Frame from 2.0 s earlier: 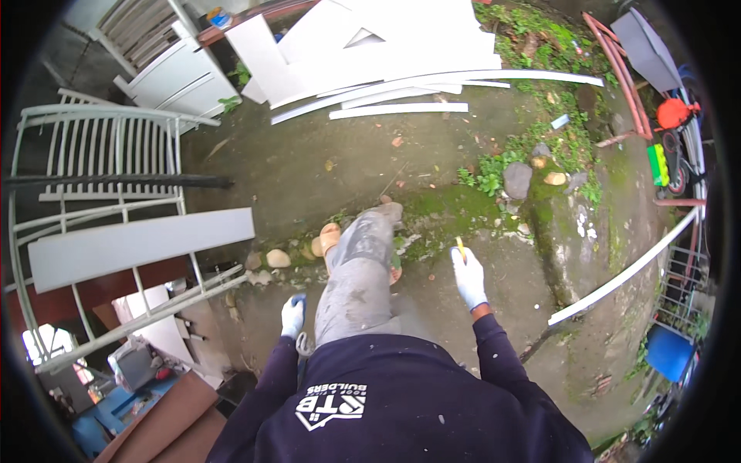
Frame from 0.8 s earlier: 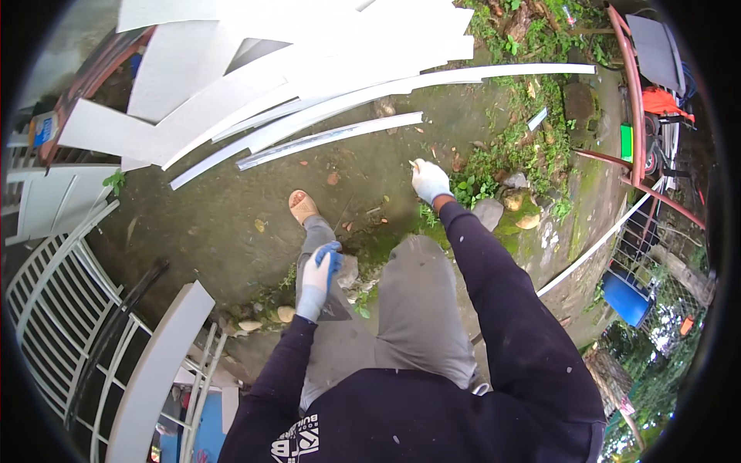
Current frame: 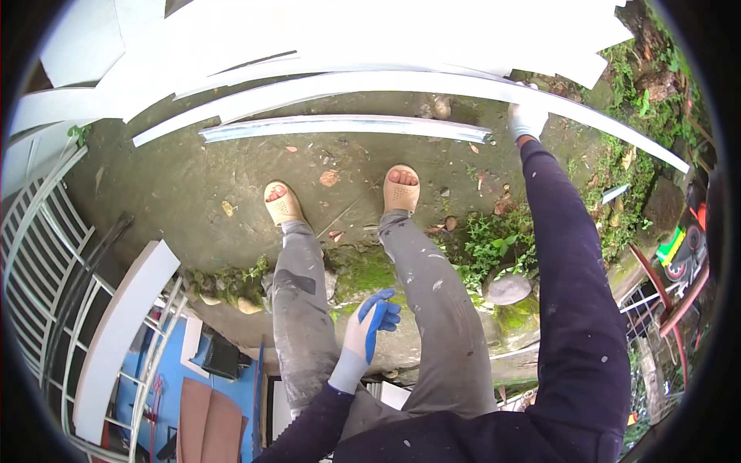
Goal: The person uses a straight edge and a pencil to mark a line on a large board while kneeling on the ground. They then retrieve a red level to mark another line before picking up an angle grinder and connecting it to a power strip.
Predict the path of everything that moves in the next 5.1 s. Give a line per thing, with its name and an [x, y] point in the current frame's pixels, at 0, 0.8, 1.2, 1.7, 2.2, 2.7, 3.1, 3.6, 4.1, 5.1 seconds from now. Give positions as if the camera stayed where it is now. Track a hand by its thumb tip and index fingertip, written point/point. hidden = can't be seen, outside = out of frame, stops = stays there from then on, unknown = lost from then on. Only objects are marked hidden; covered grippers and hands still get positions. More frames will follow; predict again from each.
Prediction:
red and grey metal angle bar (straight edge): hidden [478, 251] [353, 436] [197, 459] [178, 454] [156, 414] [167, 396] [173, 388] [163, 383] [140, 348]
yellow pencil: hidden hidden hidden hidden hidden [127, 408] [149, 392] [171, 387] hidden hidden
left hand: [379, 302]/[389, 293] [389, 328]/[400, 317] [361, 391]/[403, 331] [187, 433]/[186, 426] [174, 433]/[172, 428] [193, 426]/[190, 418] [234, 410]/[233, 407] [207, 419]/[204, 416] [174, 413]/[173, 408] [186, 381]/[186, 379]
right hand: [513, 90]/[522, 85] [605, 381]/[611, 376] outside outside [144, 462]/[137, 450] [136, 413]/[126, 403] [157, 397]/[148, 389] [178, 392]/[170, 384] [169, 383]/[167, 378] [143, 347]/[141, 343]

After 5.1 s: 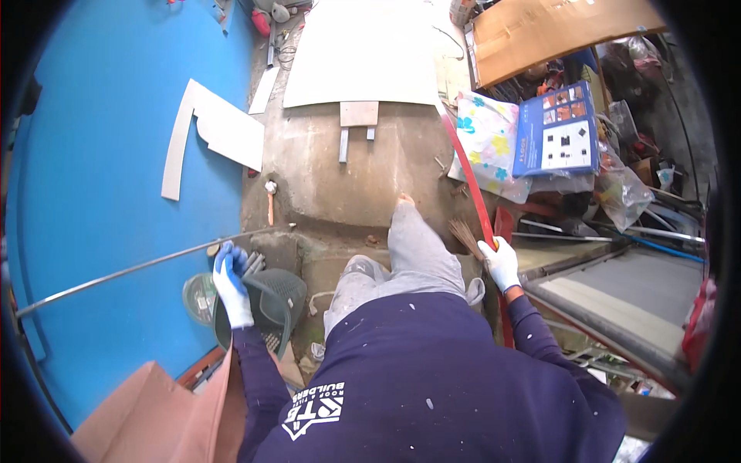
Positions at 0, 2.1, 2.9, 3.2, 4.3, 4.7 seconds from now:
red and grey metal angle bar (straight edge): [479, 206] [372, 83] [376, 82] [368, 86] [361, 88] [368, 108]
left hand: [225, 255]/[229, 244] [347, 86]/[351, 79] [313, 79]/[310, 79] [295, 92]/[294, 94] [318, 91]/[309, 87] [297, 96]/[289, 97]
right hand: [484, 244]/[492, 244] [395, 89]/[394, 82] [426, 82]/[435, 80] [438, 87]/[448, 89] [448, 85]/[452, 90] [445, 85]/[451, 92]

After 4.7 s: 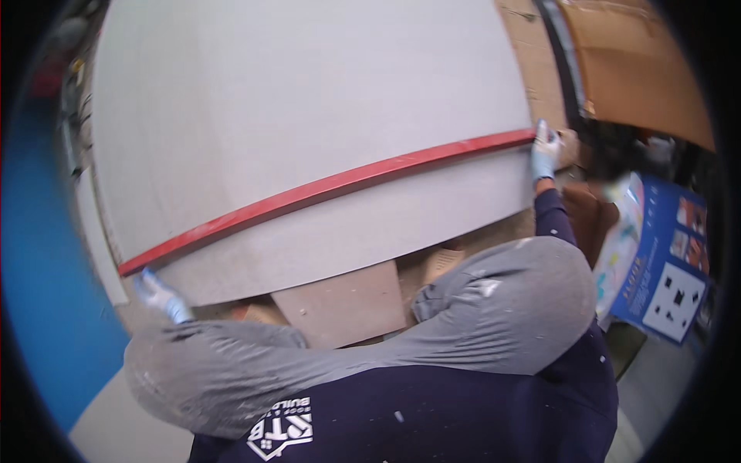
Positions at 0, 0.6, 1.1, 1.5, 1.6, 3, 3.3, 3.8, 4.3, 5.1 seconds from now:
red and grey metal angle bar (straight edge): [330, 186] [336, 180] [331, 173] [319, 175] [320, 175] [346, 165] [349, 163] [336, 162] [343, 166] [353, 170]
left hand: [154, 265]/[143, 272] [163, 292]/[174, 288] [171, 295]/[179, 284] [168, 295]/[166, 300] [166, 285]/[155, 295] [153, 283]/[165, 285] [161, 301]/[167, 295] [185, 302]/[186, 297] [218, 246]/[205, 228] [223, 237]/[210, 227]
right hand: [544, 126]/[547, 134] [533, 129]/[531, 142] [544, 116]/[542, 128] [545, 114]/[543, 124] [548, 114]/[548, 124] [538, 118]/[541, 130] [541, 114]/[540, 124] [552, 101]/[551, 110] [557, 97]/[557, 105] [560, 100]/[557, 103]

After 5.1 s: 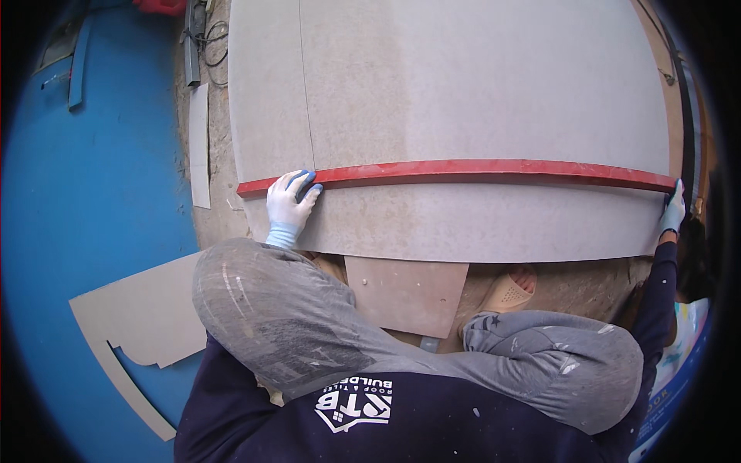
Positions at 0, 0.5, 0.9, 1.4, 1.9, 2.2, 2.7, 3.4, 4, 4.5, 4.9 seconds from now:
red and grey metal angle bar (straight edge): [463, 170] [479, 167] [494, 167] [500, 179] [513, 182] [518, 183] [523, 182] [532, 166] [516, 173] [462, 178] [458, 166]
left hand: [317, 189]/[308, 175] [308, 187]/[302, 174] [308, 186]/[303, 174] [303, 193]/[307, 176] [313, 191]/[313, 182] [325, 209]/[321, 182] [326, 213]/[334, 187] [325, 208]/[334, 188] [319, 207]/[326, 193] [321, 207]/[318, 194] [317, 192]/[314, 180]
right hand: [677, 179]/[674, 180] [673, 171]/[670, 178] [668, 171]/[667, 185] [680, 187]/[677, 200] [670, 184]/[679, 187] [669, 185]/[680, 192] [669, 176]/[676, 186] [653, 158]/[652, 167] [660, 176]/[656, 180] [667, 179]/[661, 187] [668, 182]/[665, 183]

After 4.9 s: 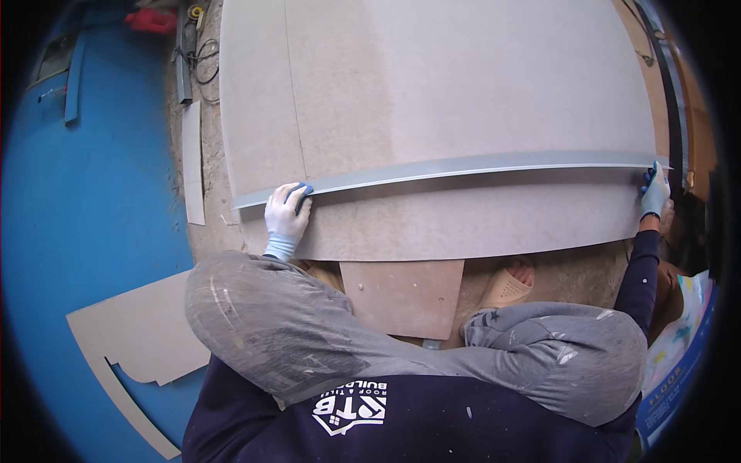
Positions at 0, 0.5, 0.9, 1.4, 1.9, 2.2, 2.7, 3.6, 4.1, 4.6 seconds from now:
red and grey metal angle bar (straight edge): [446, 168] [455, 162] [494, 154] [502, 149] [521, 152] [554, 159] [563, 151] [567, 139] [522, 142] [522, 142]
yellow pencil: hidden hidden [639, 257] [606, 246] [609, 246] [617, 245] [629, 242] hidden hidden hidden
left hand: [309, 199]/[305, 188] [311, 193]/[307, 182] [307, 196]/[303, 181] [299, 193]/[300, 181] [309, 184]/[310, 156] [459, 154]/[471, 120] [530, 164]/[538, 151] [525, 155]/[533, 140] [530, 221]/[553, 205] [517, 230]/[538, 218]
right hand: [657, 161]/[653, 163] [665, 172]/[659, 176] [644, 239]/[640, 247] [629, 232]/[625, 233] [633, 233]/[628, 234] [633, 234]/[628, 235] [630, 228]/[625, 237] [628, 223]/[619, 225] [540, 359]/[534, 355] [554, 380]/[540, 379]

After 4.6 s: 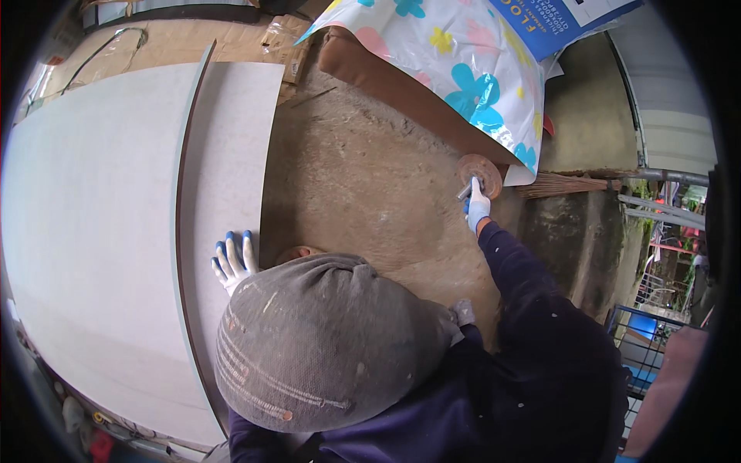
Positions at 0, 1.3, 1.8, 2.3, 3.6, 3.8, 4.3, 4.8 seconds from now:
red and grey metal angle bar (straight edge): [179, 220] [179, 220] [179, 220] [179, 220] [179, 220] [179, 220] [179, 220] [189, 269]
yellow pencil: hidden [344, 228] [290, 173] [392, 113] hidden hidden hidden hidden
rusty dumbbell: [479, 178] [409, 218] [368, 158] [370, 122] [336, 119] [336, 113] [312, 143] [312, 143]
left hand: [256, 260]/[245, 236] [255, 270]/[248, 234] [256, 266]/[252, 236] [256, 267]/[252, 235] [255, 267]/[253, 239] [261, 265]/[254, 237] [181, 368]/[165, 354] [226, 416]/[210, 411]
right hand: [471, 175]/[466, 193] [370, 187]/[348, 188] [323, 126]/[302, 139] [374, 110]/[375, 102] [332, 125]/[344, 110] [335, 120]/[344, 100] [216, 118]/[205, 101] [199, 99]/[191, 91]

